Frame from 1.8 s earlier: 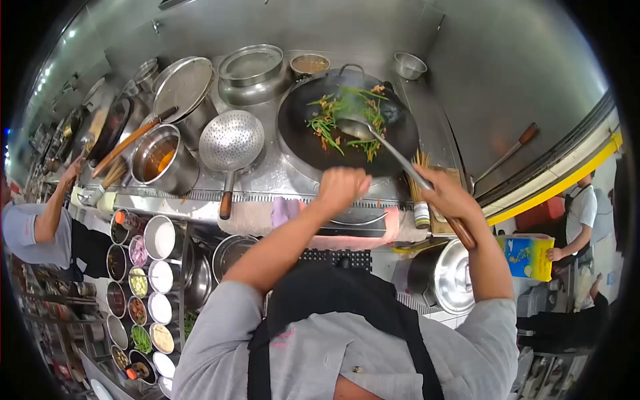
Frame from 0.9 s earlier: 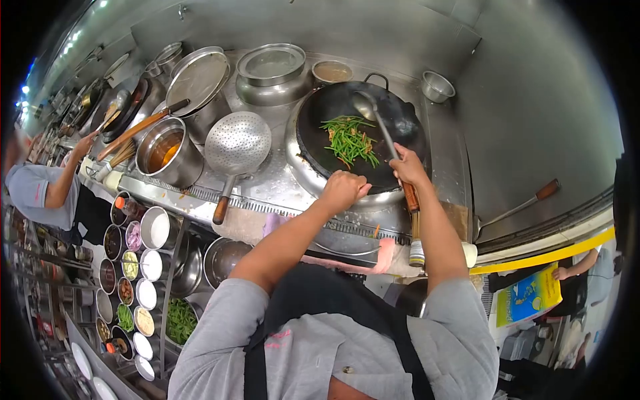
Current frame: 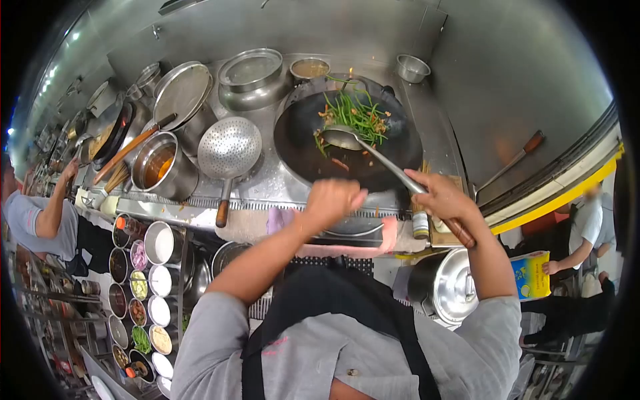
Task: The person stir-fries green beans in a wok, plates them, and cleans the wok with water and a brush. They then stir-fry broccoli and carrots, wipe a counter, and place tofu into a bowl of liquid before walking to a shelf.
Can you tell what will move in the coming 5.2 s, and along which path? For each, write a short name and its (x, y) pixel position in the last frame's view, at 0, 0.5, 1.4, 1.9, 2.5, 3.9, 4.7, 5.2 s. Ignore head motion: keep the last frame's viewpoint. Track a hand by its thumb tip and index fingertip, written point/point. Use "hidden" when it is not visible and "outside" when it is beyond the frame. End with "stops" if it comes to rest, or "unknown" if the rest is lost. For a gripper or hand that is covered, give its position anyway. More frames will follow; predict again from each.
black wok: (347, 138) (351, 131) (349, 127) (344, 119) (350, 106) (348, 118) (345, 137) (347, 128)
long steel ladle with wooden handle: (394, 169) (385, 166) (407, 149) (387, 95) (264, 68) (460, 125) (389, 168) (380, 165)
stir-fried green beans: (354, 117) (354, 137) (345, 130) (344, 121) (357, 107) (346, 119) (356, 133) (347, 135)
left hand: (365, 197)/(349, 200) (366, 178)/(353, 183) (363, 171)/(351, 175) (359, 166)/(350, 168) (357, 166)/(348, 168) (361, 165)/(349, 169) (361, 182)/(344, 186) (360, 171)/(348, 175)
right hand: (419, 200)/(408, 172) (402, 190)/(394, 165) (426, 190)/(422, 169) (392, 143)/(401, 121) (265, 82)/(265, 82) (449, 162)/(455, 151) (417, 201)/(403, 171) (404, 193)/(390, 165)

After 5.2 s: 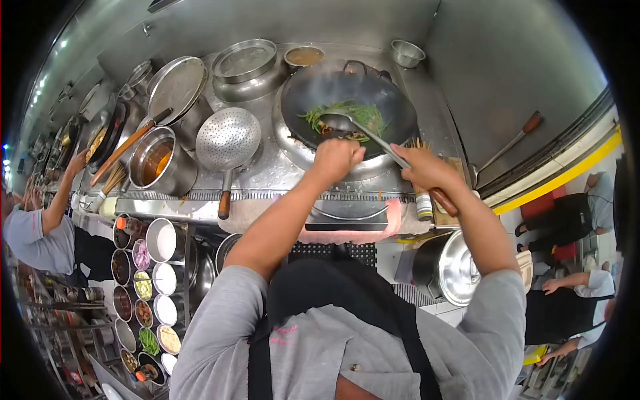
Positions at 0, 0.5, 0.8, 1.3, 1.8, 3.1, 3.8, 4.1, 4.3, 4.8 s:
long steel ladle with wooden handle: (384, 146) (400, 139) (385, 128) (359, 111) (395, 146) (397, 153) (382, 105) (370, 115) (402, 117) (388, 125)
purple cloth: (279, 199) (279, 199) (279, 199) (279, 199) (279, 199) (279, 199) (279, 199) (287, 208) (286, 211) (292, 193)
stir-fried green beans: (348, 119) (342, 111) (340, 110) (336, 112) (350, 116) (342, 112) (338, 111) (340, 117) (342, 114) (334, 108)
left hand: (365, 152)/(352, 158) (361, 150)/(351, 153) (361, 148)/(351, 152) (361, 148)/(351, 151) (367, 145)/(354, 149) (362, 152)/(351, 155) (274, 203)/(261, 191) (287, 210)/(272, 201) (287, 210)/(276, 200) (278, 179)/(296, 176)
right hand: (409, 173)/(393, 146) (418, 171)/(414, 145) (395, 155)/(395, 139) (391, 136)/(375, 114) (435, 173)/(414, 146) (427, 186)/(414, 158) (389, 129)/(390, 113) (406, 134)/(384, 114) (445, 149)/(425, 123) (412, 158)/(404, 135)

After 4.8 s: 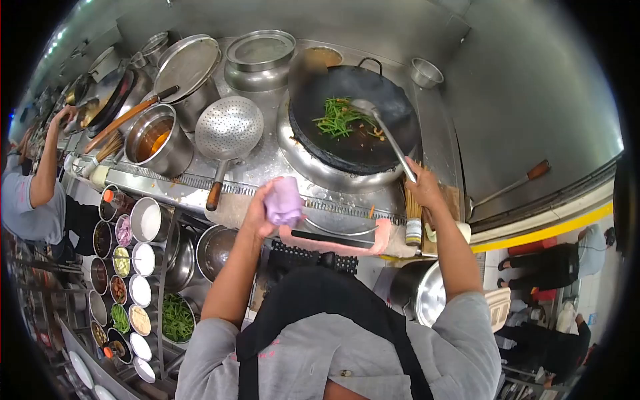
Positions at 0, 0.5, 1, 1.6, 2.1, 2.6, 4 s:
black wok: (354, 119) (358, 117) (360, 125) (356, 132) (353, 118) (353, 116) (355, 133)
long steel ladle with wooden handle: (394, 146) (404, 132) (394, 160) (402, 167) (403, 151) (371, 121) (401, 159)
purple cloth: (284, 201) (346, 161) (347, 174) (336, 191) (342, 165) (342, 162) (337, 204)
stir-fried green beans: (343, 118) (349, 117) (355, 120) (361, 113) (353, 119) (344, 117) (361, 116)
left hand: (272, 183)/(291, 183) (338, 147)/(343, 157) (340, 164)/(344, 167) (332, 181)/(340, 182) (340, 157)/(344, 159) (340, 156)/(344, 159) (335, 188)/(344, 189)
right hand: (411, 184)/(408, 158) (414, 173)/(416, 146) (419, 191)/(406, 160) (422, 210)/(417, 176) (401, 179)/(408, 160) (386, 151)/(383, 128) (416, 196)/(413, 163)

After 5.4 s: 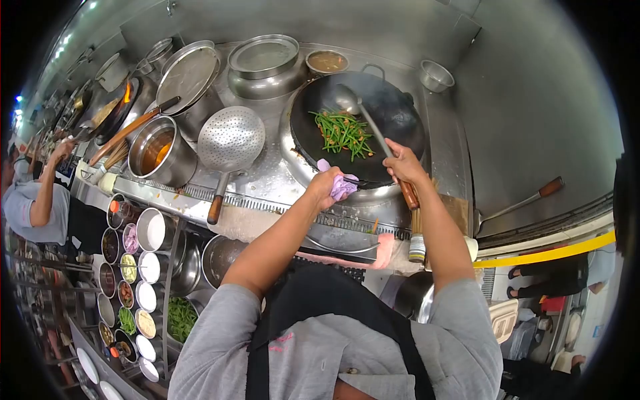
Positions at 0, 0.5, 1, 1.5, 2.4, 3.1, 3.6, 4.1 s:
black wok: (357, 128) (359, 129) (355, 152) (354, 144) (338, 153) (357, 154) (352, 150) (356, 166)
long steel ladle with wooden handle: (378, 137) (411, 166) (402, 187) (408, 189) (355, 226) (347, 217) (369, 226) (406, 228)
purple cloth: (341, 184) (340, 184) (330, 231) (330, 203) (309, 218) (310, 229) (309, 228) (295, 225)
stir-fried green beans: (342, 133) (356, 140) (365, 128) (346, 142) (327, 164) (344, 164) (339, 160) (394, 146)
left hand: (342, 172)/(345, 176) (343, 172)/(346, 174) (333, 212)/(340, 213) (329, 188)/(339, 194) (309, 202)/(315, 207) (313, 214)/(319, 219) (313, 217)/(324, 219) (300, 212)/(309, 218)
right hand: (388, 166)/(387, 141) (426, 207)/(425, 181) (422, 228)/(415, 192) (423, 238)/(424, 202) (374, 250)/(366, 238) (367, 279)/(370, 266) (396, 255)/(382, 248) (406, 266)/(404, 247)

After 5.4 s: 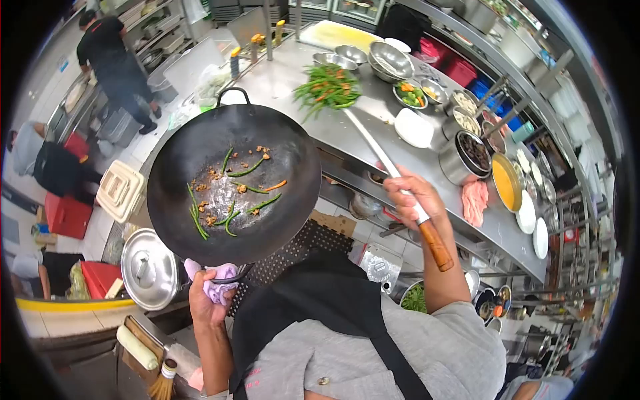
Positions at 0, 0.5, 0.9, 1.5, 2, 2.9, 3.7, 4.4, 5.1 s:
black wok: (234, 185) (237, 184) (230, 195) (255, 161) (340, 98) (371, 75) (377, 76) (374, 70) (378, 67)
long steel ladle with wooden handle: (380, 154) (437, 169) (432, 168) (439, 166) (426, 156) (406, 103) (407, 135) (418, 143) (435, 138)
purple cloth: (217, 280) (216, 272) (215, 277) (230, 251) (306, 172) (334, 129) (338, 122) (345, 117) (356, 117)
stir-fried green beans: (327, 88) (429, 121) (418, 128) (427, 129) stops
left hand: (207, 270)/(211, 269) (209, 257)/(211, 260) (210, 264)/(211, 264) (222, 238)/(226, 240) (302, 157)/(307, 160) (334, 115)/(335, 117) (339, 110)/(336, 108) (345, 103)/(344, 104) (358, 105)/(351, 100)
right hand: (398, 182)/(381, 167) (433, 187)/(432, 180) (429, 196)/(438, 180) (437, 196)/(444, 178) (421, 198)/(431, 179) (425, 149)/(425, 122) (437, 179)/(433, 155) (446, 185)/(440, 160) (455, 178)/(451, 154)

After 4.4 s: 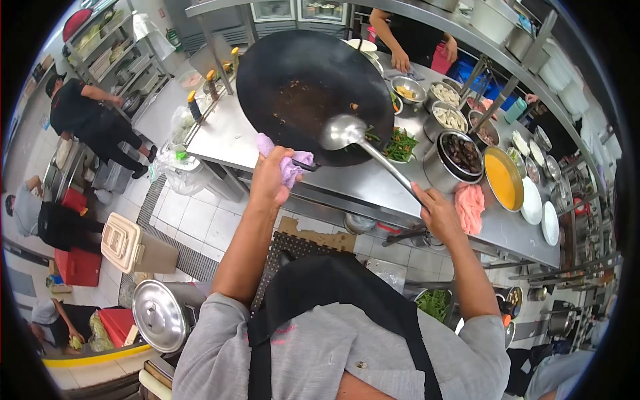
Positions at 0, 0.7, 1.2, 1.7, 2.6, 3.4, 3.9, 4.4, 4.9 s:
black wok: (314, 98) (318, 93) (317, 90) (310, 91) (162, 298) outside outside outside outside
long steel ladle with wooden handle: (388, 166) (408, 154) (414, 151) (441, 157) (203, 233) (167, 351) (170, 398) outside outside
purple cloth: (290, 164) (303, 160) (313, 157) (297, 155) (190, 368) outside outside outside outside
left hand: (287, 147)/(287, 149) (302, 147)/(295, 141) (312, 145)/(301, 138) (296, 144)/(288, 137) (178, 362)/(180, 363) outside outside outside outside
right hand: (427, 208)/(416, 182) (438, 196)/(429, 170) (443, 198)/(435, 170) (474, 203)/(465, 179) (234, 278)/(233, 265) (212, 344)/(206, 338) (204, 389)/(198, 384) outside outside

